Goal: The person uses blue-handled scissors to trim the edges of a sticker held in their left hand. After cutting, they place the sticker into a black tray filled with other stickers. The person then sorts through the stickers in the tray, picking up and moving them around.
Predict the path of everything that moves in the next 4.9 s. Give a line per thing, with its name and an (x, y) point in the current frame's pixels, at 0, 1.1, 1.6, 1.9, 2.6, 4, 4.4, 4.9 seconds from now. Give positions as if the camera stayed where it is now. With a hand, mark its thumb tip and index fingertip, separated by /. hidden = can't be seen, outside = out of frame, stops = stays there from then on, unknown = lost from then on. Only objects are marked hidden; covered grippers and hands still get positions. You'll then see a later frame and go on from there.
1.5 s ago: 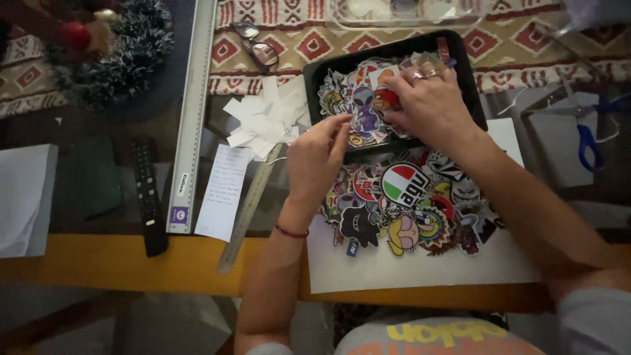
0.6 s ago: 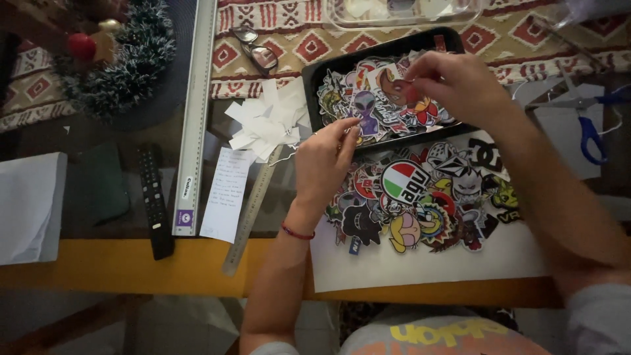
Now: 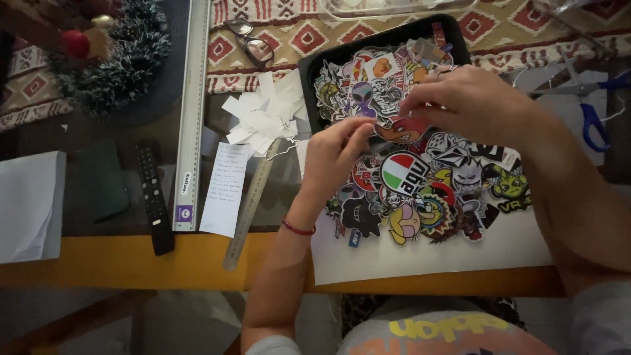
red woodpecker sticker: (402, 129) (410, 143) (413, 169) stops
Gas Monkey sticker: (387, 99) (387, 99) (387, 99) hidden hidden (381, 104) (426, 169) (434, 180)
purple alien sticker: (363, 101) (363, 101) (363, 101) (366, 102) (369, 103) hidden (374, 106) (374, 106)
left hand: (368, 130)/(374, 124) (374, 138)/(379, 141) (366, 128)/(360, 122) (380, 141)/(373, 130) (384, 137)/(380, 125) (357, 117)/(363, 124) (319, 104)/(335, 105) (349, 123)/(341, 112)
right hand: (412, 116)/(406, 114) (429, 137)/(431, 138) (388, 107)/(392, 88) (375, 113)/(369, 80) (386, 94)/(371, 74) (396, 88)/(395, 93) (427, 139)/(426, 146) (389, 88)/(390, 84)

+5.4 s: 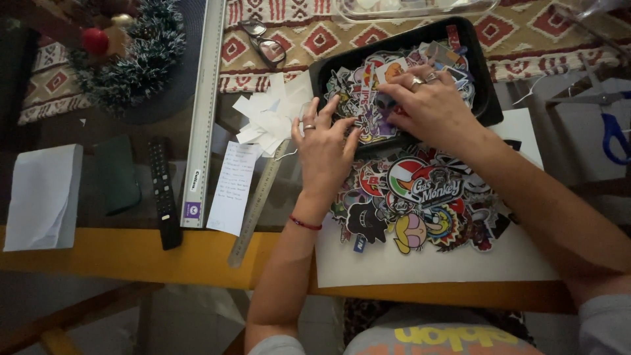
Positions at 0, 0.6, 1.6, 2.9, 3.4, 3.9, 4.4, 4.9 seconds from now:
purple alien sticker: (385, 111) (396, 111) (429, 180) stops
asterisk logo sticker: hidden hidden (380, 120) (380, 119) (388, 148) (416, 192) stops
white square sticker with orange figure: (392, 71) (392, 71) (392, 71) (392, 71) (392, 71) (392, 71) (395, 86) (439, 155)
left hand: (358, 131)/(353, 122) (359, 131)/(355, 121) (358, 131)/(351, 118) (358, 128)/(357, 127) (339, 114)/(343, 108) (347, 117)/(351, 111) (368, 130)/(367, 127) (365, 129)/(364, 128)
right hand: (388, 120)/(381, 86) (412, 93)/(397, 79) (399, 105)/(394, 88) (396, 116)/(395, 100) (421, 134)/(421, 136) (412, 79)/(410, 66) (398, 92)/(398, 73) (434, 136)/(433, 148)

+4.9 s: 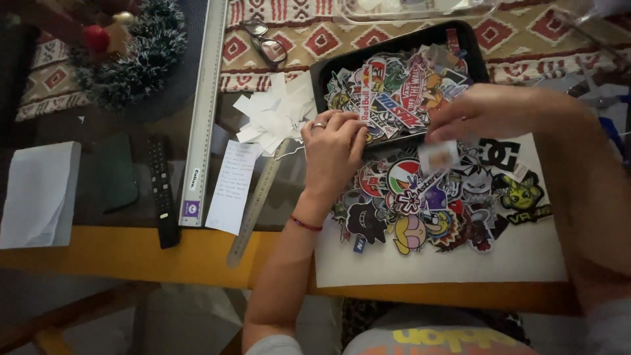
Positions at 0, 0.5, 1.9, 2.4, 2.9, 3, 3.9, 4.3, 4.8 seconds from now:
white square sticker with orange figure: (439, 156) (450, 185) stops
long blue and red lettered sticker: (399, 111) (393, 105) (395, 103) (392, 101) (416, 115) (432, 158) (438, 176) stops
red Vans sticker: (415, 83) (415, 83) (415, 83) (415, 83) (415, 83) (415, 83) (412, 86) (415, 93) (427, 107)
left hand: (365, 130)/(365, 129) (369, 130)/(367, 128) (374, 133)/(372, 130) (383, 139)/(377, 128) (382, 141)/(376, 131) (382, 140)/(376, 131) (384, 139)/(376, 128) (384, 139)/(376, 129) (374, 129)/(373, 117)
right hand: (434, 137)/(433, 149) (400, 118)/(417, 98) (407, 114)/(401, 89) (397, 110)/(388, 90) (442, 94)/(438, 94) (457, 128)/(449, 135) (414, 101)/(412, 57) (426, 90)/(416, 51) (443, 98)/(440, 86)

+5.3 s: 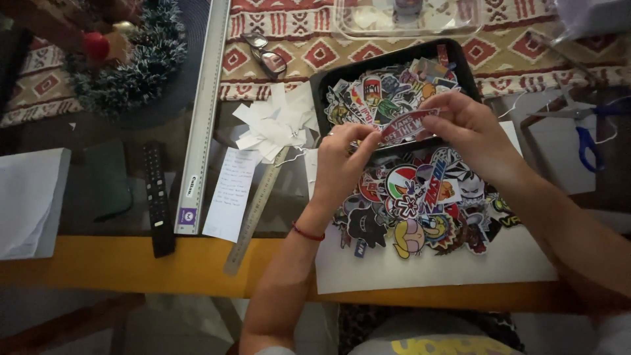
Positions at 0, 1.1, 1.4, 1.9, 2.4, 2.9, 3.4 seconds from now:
red Vans sticker: (408, 126) (408, 139) (413, 148) (415, 152) stops
blue-handled scissors: (576, 112) (576, 112) (576, 112) (584, 124) (595, 130) (612, 108) (557, 126)
left hand: (378, 136)/(377, 138) (398, 137)/(402, 149) (396, 149)/(403, 155) (399, 152)/(404, 153) (400, 153)/(405, 157) (400, 156)/(406, 155) (404, 153)/(406, 161)
right hand: (423, 122)/(419, 114) (436, 147)/(426, 150) (578, 146)/(600, 109) (616, 163)/(619, 129) (606, 163)/(628, 147) (617, 130)/(586, 129) (534, 172)/(526, 155)

